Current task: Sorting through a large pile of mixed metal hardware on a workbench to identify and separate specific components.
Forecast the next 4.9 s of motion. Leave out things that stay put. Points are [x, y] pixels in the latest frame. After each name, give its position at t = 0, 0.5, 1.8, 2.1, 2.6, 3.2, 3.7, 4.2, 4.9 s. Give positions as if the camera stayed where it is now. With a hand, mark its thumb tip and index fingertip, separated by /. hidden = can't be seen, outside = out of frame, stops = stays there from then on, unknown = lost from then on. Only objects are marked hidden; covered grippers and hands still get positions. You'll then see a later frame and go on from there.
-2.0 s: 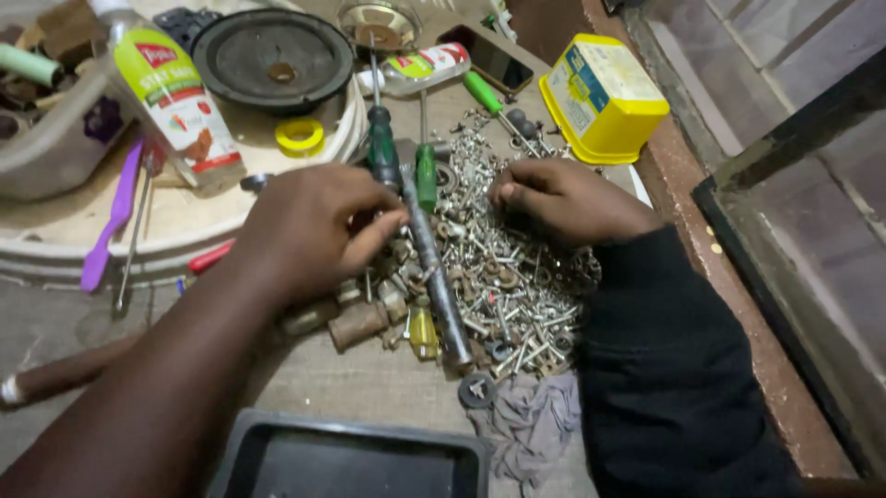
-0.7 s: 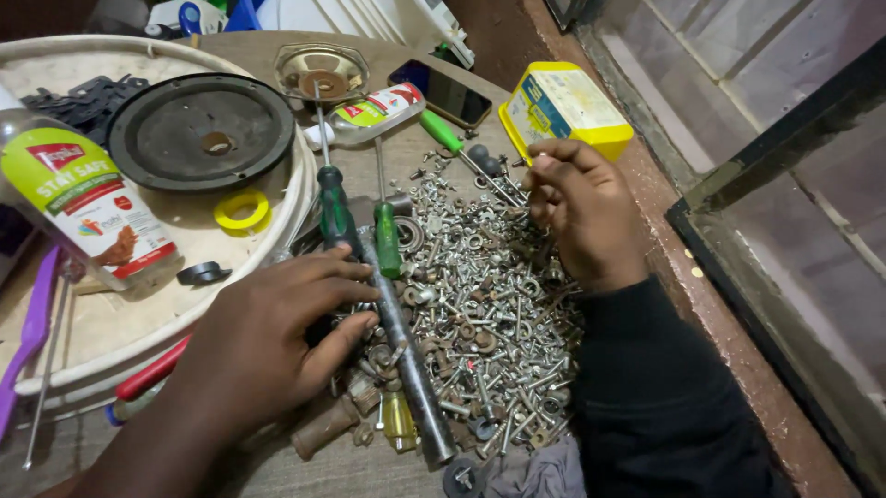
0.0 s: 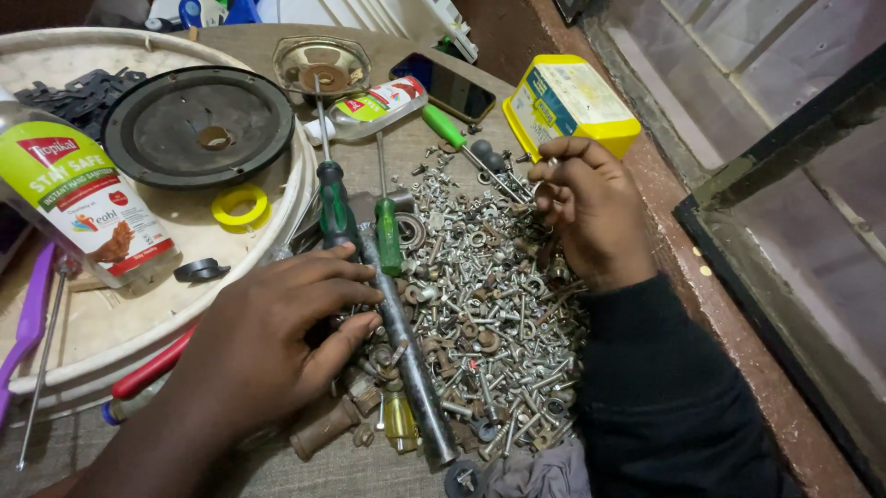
small silver bolt: hidden hidden hidden hidden hidden hidden [359, 246] [363, 257] [381, 265]
small metal washer: hidden hidden hidden hidden hidden [372, 237] [396, 218] [384, 243] [367, 277]
left hand: [372, 325]/[380, 305] [373, 327]/[381, 308] [378, 330]/[385, 313] [375, 324]/[385, 310] [379, 328]/[386, 311] [377, 300]/[356, 240] [353, 275]/[353, 250] [350, 272]/[356, 253] [361, 285]/[365, 259]
right hand: [551, 172]/[546, 152] [492, 218]/[489, 212] [463, 207]/[469, 203] [449, 217]/[451, 214] [441, 214]/[444, 210] [372, 247]/[368, 245] [410, 230]/[404, 215] [382, 242]/[377, 230] [370, 285]/[364, 277]

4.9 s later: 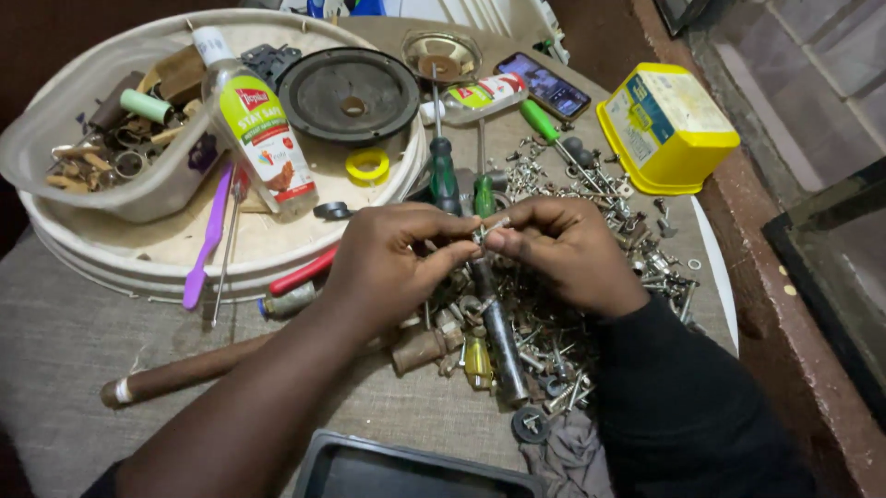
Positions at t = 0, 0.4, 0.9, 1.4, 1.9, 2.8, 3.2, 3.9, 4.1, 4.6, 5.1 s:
small silver bolt: [493, 227] [481, 252] [473, 235] [468, 232] [477, 241] hidden hidden hidden hidden hidden hidden
left hand: [476, 240]/[483, 219] [487, 255]/[494, 237] [476, 245]/[469, 217] [473, 245]/[481, 214] [474, 248]/[477, 223] [489, 286]/[503, 277] [489, 289]/[499, 279] [486, 293]/[503, 285] [487, 298]/[500, 282] [480, 303]/[505, 289] [483, 299]/[499, 283]
right hand: [481, 243]/[475, 236] [489, 248]/[484, 260] [592, 209]/[569, 197] [577, 217]/[557, 197] [587, 194]/[589, 173] [582, 194]/[572, 181] [552, 208]/[544, 183] [732, 151]/[740, 144] [838, 169]/[839, 164] [723, 221]/[721, 212] [665, 237]/[667, 219]

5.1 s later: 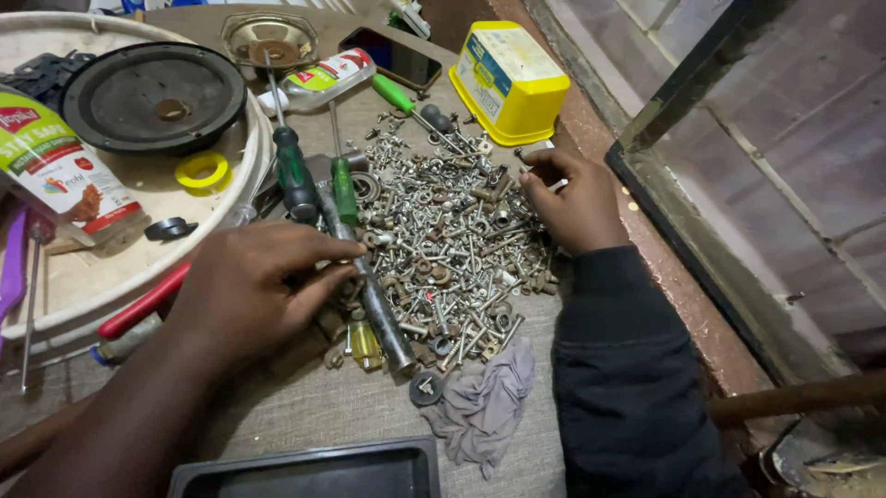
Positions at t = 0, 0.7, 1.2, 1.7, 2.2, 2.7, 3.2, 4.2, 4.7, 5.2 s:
left hand: [351, 274]/[363, 254] [346, 261]/[359, 242] [336, 250]/[342, 229] [329, 246]/[336, 226] [331, 250]/[338, 228] [329, 250]/[339, 227] [330, 253]/[342, 234] [340, 264]/[348, 247] stops
right hand: [523, 178]/[522, 160] [431, 315]/[410, 261] [429, 261]/[423, 233] [450, 206]/[453, 199] [464, 206]/[453, 200] [427, 266]/[426, 256] [427, 188]/[413, 179] [420, 181]/[392, 145] [422, 233]/[410, 234] [410, 156]/[393, 122]

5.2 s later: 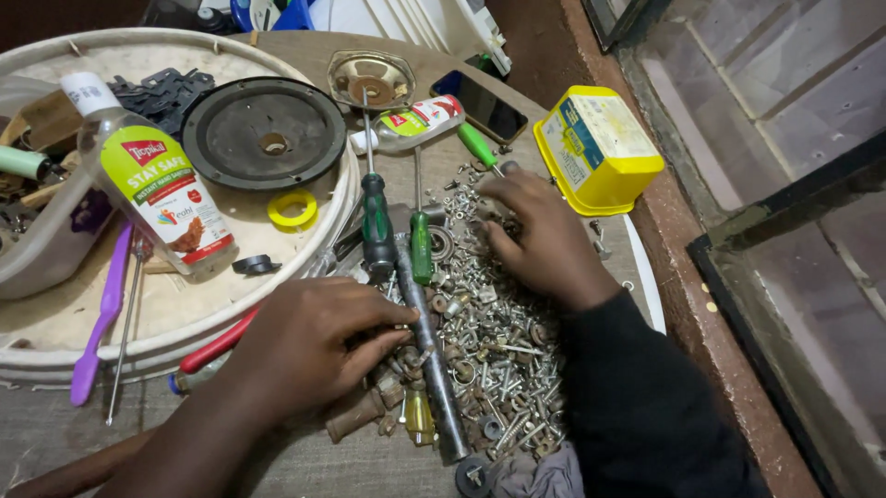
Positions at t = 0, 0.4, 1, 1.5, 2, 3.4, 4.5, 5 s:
right hand: [488, 226]/[478, 190] [485, 260]/[476, 245] [548, 226]/[538, 199] [499, 258]/[537, 225] [429, 301]/[435, 248] [532, 242]/[521, 228] [530, 235]/[531, 222] [473, 459]/[434, 420]

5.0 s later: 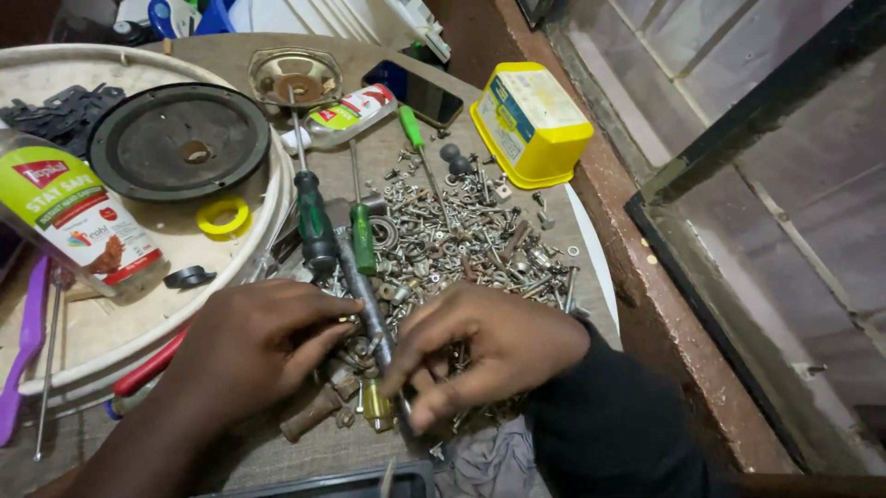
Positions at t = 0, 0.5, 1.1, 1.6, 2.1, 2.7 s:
right hand: [417, 428]/[379, 399] [520, 158]/[511, 149] [468, 203]/[476, 183] [508, 176]/[495, 166] [463, 189]/[456, 171] [519, 149]/[510, 146]

